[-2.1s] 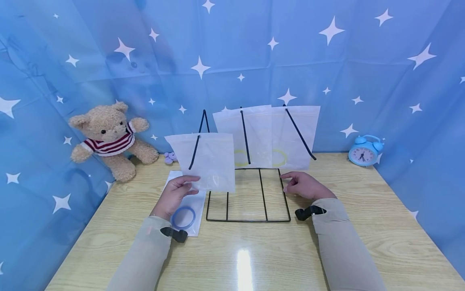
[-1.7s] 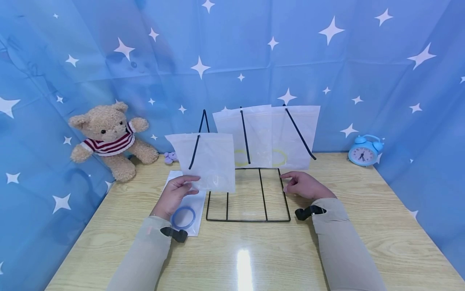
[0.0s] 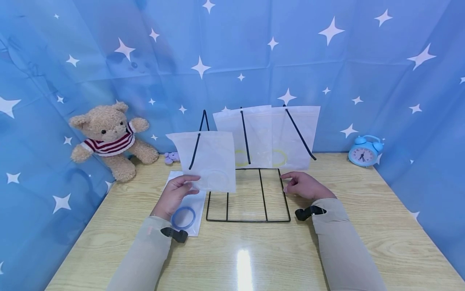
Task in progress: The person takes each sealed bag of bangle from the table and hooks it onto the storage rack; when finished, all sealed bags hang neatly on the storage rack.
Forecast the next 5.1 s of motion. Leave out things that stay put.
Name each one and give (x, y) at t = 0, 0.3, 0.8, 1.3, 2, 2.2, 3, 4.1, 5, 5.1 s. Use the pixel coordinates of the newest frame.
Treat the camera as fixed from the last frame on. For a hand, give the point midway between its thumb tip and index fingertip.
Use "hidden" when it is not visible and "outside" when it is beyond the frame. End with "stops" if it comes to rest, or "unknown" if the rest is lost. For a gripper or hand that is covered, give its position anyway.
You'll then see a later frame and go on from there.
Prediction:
sealed bag with white bangle: (207, 162) (207, 162) (206, 159) (206, 158) (206, 155) (206, 155) (206, 152) (203, 145) stops
left hand: (201, 181) (201, 181) (201, 181) (201, 181) (201, 180) (201, 179) (202, 176) (198, 171) (181, 172) (178, 172)

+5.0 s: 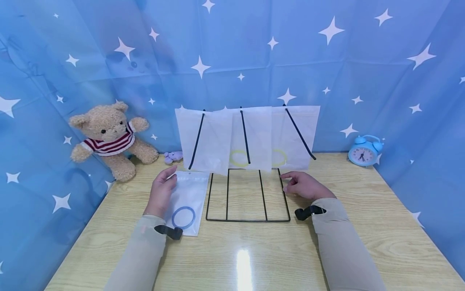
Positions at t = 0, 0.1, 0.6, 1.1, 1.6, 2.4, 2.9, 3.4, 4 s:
left hand: (181, 171) (178, 172) (173, 176) (171, 177) (168, 179) (172, 179) (179, 181) stops

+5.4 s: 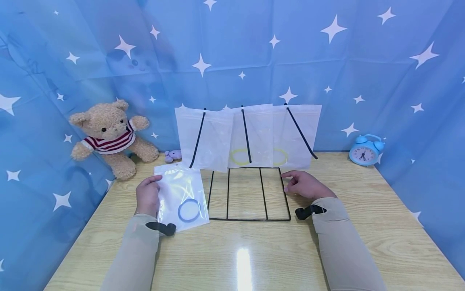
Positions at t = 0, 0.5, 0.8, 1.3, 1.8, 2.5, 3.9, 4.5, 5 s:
sealed bag with blue bangle: (181, 196) (178, 192) (177, 191) (177, 191) (178, 191) (177, 191) (175, 189) (165, 186) (165, 186)
left hand: (165, 182) (160, 182) (159, 182) (160, 183) (160, 182) (160, 182) (157, 181) (145, 182) (143, 183)

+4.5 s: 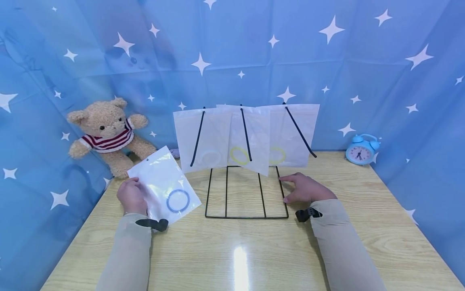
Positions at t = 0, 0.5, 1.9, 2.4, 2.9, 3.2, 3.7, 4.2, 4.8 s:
sealed bag with blue bangle: (164, 185) (164, 184) (184, 197) (195, 201) (204, 201) (208, 202) (209, 202) (209, 201) (214, 200)
left hand: (143, 180) (142, 181) (170, 178) (184, 178) (192, 179) (196, 179) (198, 178) stops

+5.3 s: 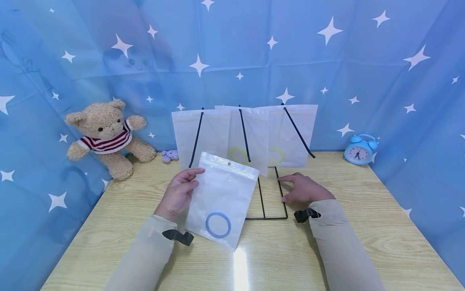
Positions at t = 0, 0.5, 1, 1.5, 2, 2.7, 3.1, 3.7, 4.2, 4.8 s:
sealed bag with blue bangle: (222, 200) (228, 198) (236, 195) (242, 196) (242, 192) (240, 188) (242, 186) (248, 185) stops
left hand: (205, 177) (209, 179) (214, 182) (215, 184) (217, 181) (216, 180) (215, 181) (218, 182) (229, 194) (231, 201)

